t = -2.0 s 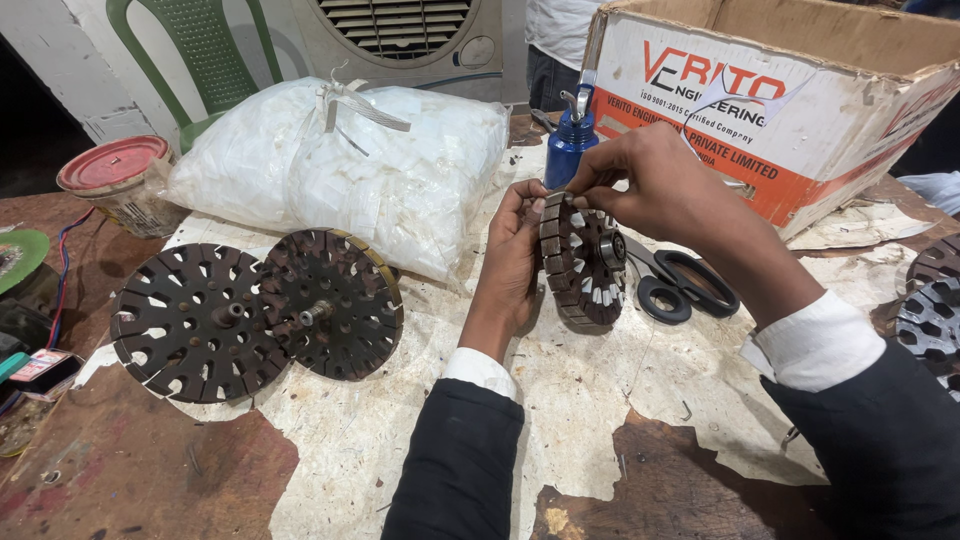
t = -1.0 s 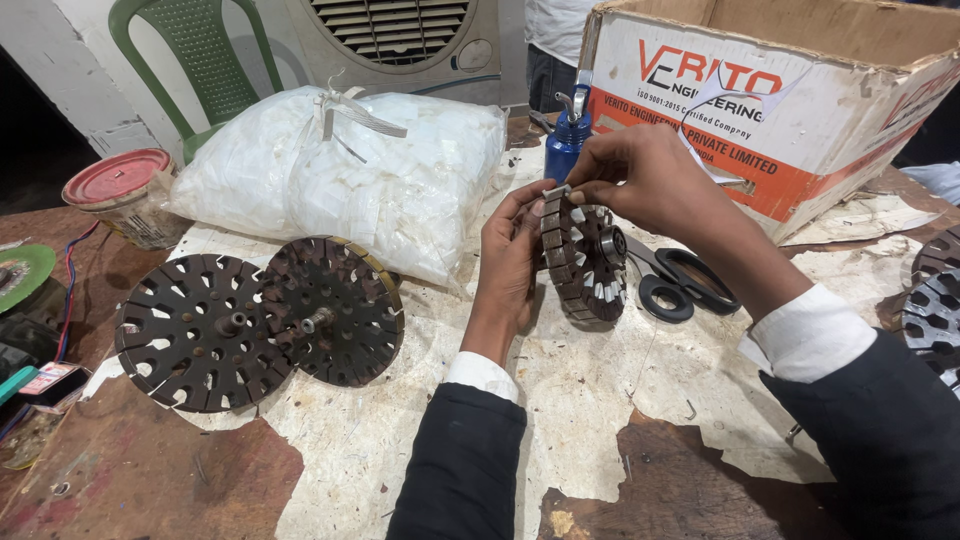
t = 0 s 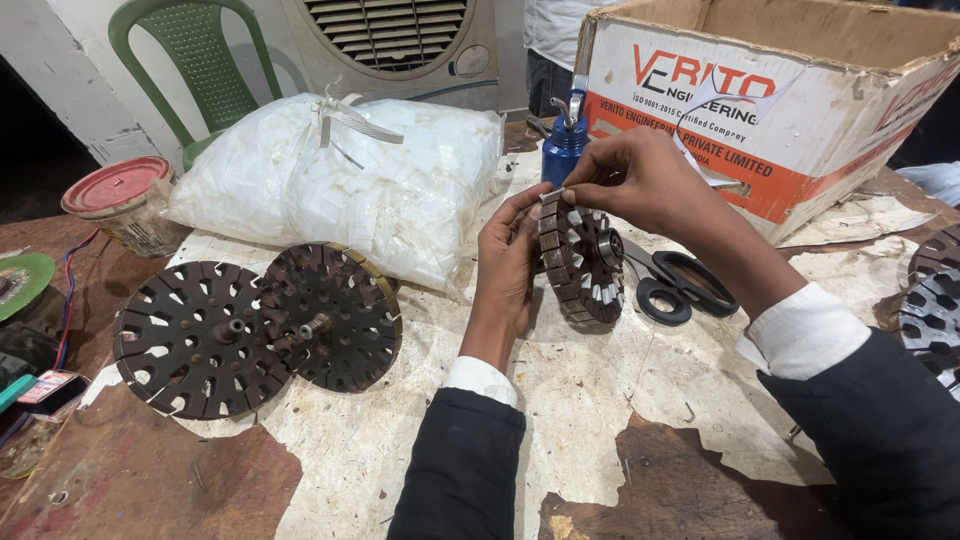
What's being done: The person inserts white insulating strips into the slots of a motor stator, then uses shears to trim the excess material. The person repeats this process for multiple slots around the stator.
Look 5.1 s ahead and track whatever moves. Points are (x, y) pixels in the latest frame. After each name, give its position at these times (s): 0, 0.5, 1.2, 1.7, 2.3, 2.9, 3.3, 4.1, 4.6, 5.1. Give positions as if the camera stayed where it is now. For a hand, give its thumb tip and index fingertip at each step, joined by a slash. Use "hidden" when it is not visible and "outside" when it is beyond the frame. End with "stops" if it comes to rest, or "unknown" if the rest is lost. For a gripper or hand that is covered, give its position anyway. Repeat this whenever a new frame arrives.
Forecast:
right hand: (570, 198)/(573, 193) (571, 202)/(570, 191) (573, 205)/(564, 192) (566, 198)/(540, 191) (565, 194)/(546, 187) (565, 192)/(550, 191) (564, 192)/(549, 190) (562, 202)/(544, 191) stops

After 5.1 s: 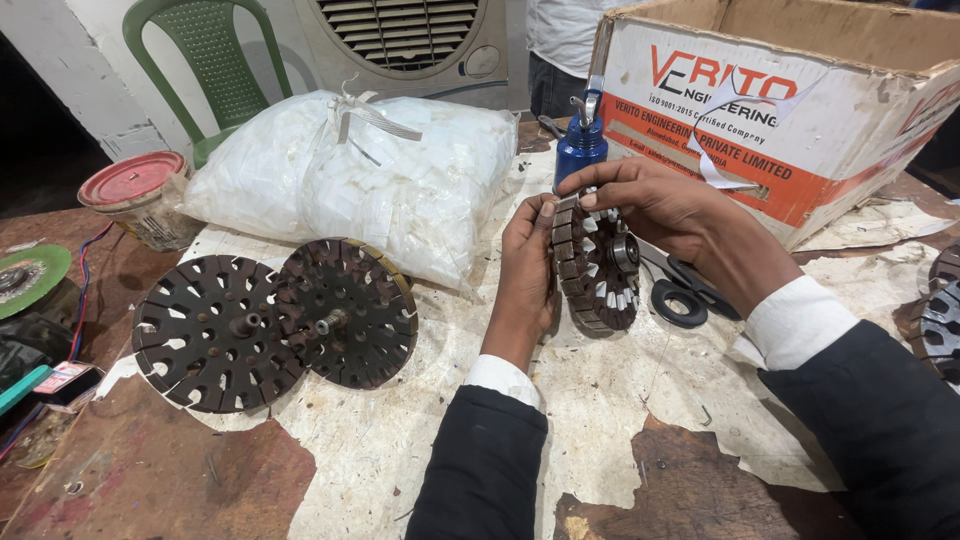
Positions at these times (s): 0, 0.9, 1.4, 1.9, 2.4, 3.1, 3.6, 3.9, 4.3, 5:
white insulating strip: (566, 201) (566, 203) (542, 217) (542, 196) (572, 152) hidden hidden hidden hidden hidden
left hand: (548, 197)/(561, 196) (545, 197)/(556, 198) (519, 201)/(530, 199) (530, 194)/(532, 186) (559, 191)/(553, 167) (570, 186)/(599, 170) (584, 199)/(604, 177) stops
right hand: (585, 206)/(564, 191) (584, 205)/(573, 192) (576, 219)/(567, 204) (568, 197)/(553, 176) (589, 153)/(579, 157) (769, 92)/(788, 50) (828, 55)/(859, 85) (814, 73)/(820, 89) (829, 70)/(806, 67) (769, 96)/(785, 70)

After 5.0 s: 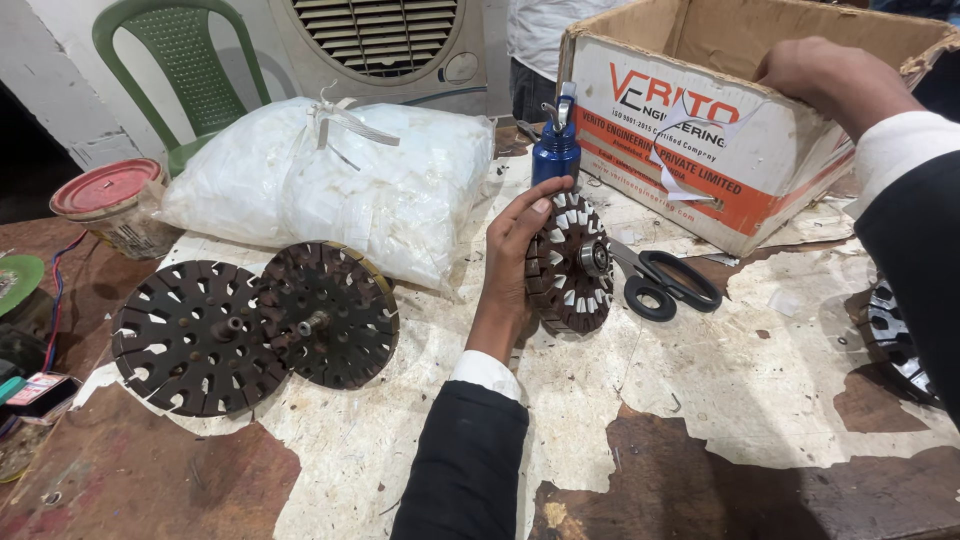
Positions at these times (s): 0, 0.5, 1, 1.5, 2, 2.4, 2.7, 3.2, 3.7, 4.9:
white insulating strip: hidden (635, 133) (568, 206) (587, 210) (648, 254) (644, 255) (633, 240) (626, 228) (604, 216) (535, 194)
left hand: (550, 198)/(569, 176) (548, 205)/(561, 179) (545, 202)/(557, 192) (544, 203)/(556, 191) (549, 200)/(561, 188) (548, 201)/(562, 188) (547, 201)/(561, 188) (530, 197)/(553, 191) (525, 209)/(536, 204) (532, 210)/(543, 214)
right hand: (719, 102)/(733, 78) (652, 119)/(681, 151) (567, 201)/(594, 203) (594, 214)/(582, 206) (652, 245)/(652, 246) (653, 258)/(664, 251) (637, 244)/(635, 236) (614, 222)/(617, 217) (609, 222)/(606, 203) (557, 210)/(543, 173)

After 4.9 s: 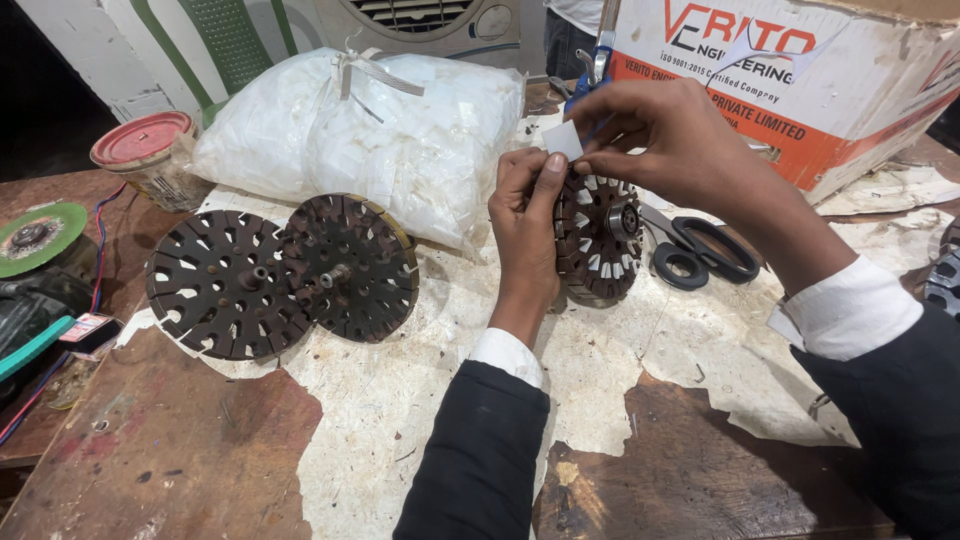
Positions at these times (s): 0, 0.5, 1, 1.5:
left hand: (558, 159)/(570, 165) (556, 159)/(551, 150) (544, 159)/(546, 152) (554, 158)/(555, 156)
right hand: (585, 160)/(572, 119) (586, 140)/(569, 124) (584, 141)/(566, 136) (586, 141)/(588, 145)

